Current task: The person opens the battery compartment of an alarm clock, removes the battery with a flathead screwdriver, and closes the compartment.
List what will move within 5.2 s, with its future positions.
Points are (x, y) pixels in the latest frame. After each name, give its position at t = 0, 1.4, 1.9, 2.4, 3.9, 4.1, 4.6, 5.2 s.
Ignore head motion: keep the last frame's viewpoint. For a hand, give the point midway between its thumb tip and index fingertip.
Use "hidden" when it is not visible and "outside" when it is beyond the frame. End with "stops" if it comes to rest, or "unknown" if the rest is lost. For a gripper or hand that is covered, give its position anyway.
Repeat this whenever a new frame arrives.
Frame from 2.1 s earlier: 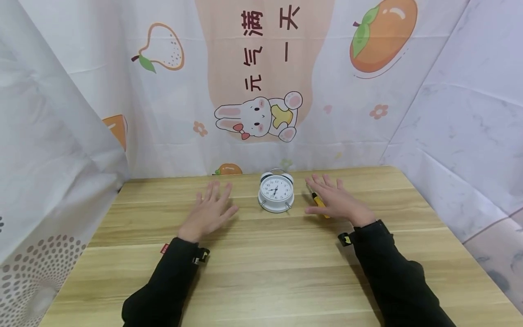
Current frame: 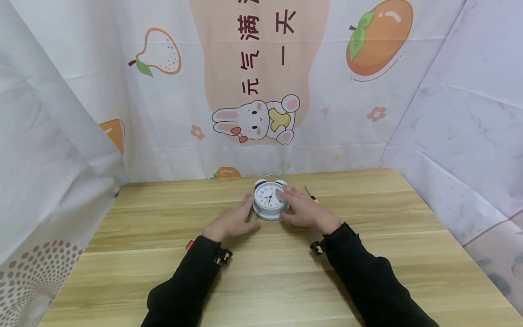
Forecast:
white twin-bell alarm clock: (270, 199) (265, 209) (264, 212) stops
left hand: (262, 208) (258, 215) stops
right hand: (283, 203) (278, 216) (279, 216) (279, 220) stops

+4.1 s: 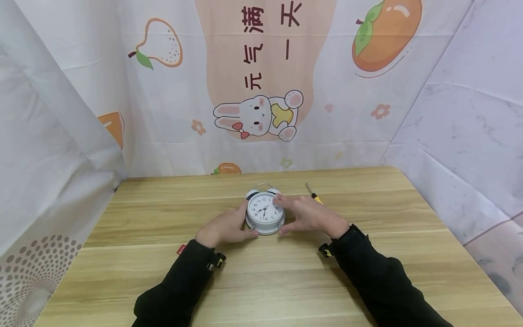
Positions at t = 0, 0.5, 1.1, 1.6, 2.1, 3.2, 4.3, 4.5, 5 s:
left hand: (260, 217) (259, 217) (259, 216) (260, 214) (260, 212) (259, 208) (259, 207) stops

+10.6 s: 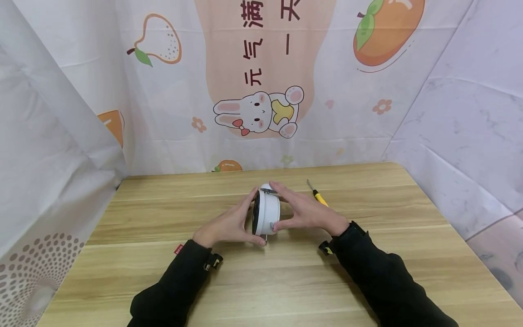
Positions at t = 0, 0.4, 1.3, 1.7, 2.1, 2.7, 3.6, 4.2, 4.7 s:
black battery compartment cover: hidden hidden hidden hidden (255, 224) (260, 224) (265, 228) stops
right hand: (276, 206) (275, 206) (276, 206) (278, 205) (280, 206) (281, 209) (281, 213) stops

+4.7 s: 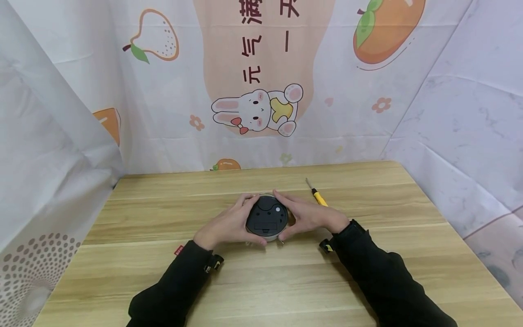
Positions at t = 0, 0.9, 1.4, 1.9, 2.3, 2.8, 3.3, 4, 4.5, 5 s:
right hand: (281, 214) (279, 215) (279, 215) (272, 225) (269, 230) stops

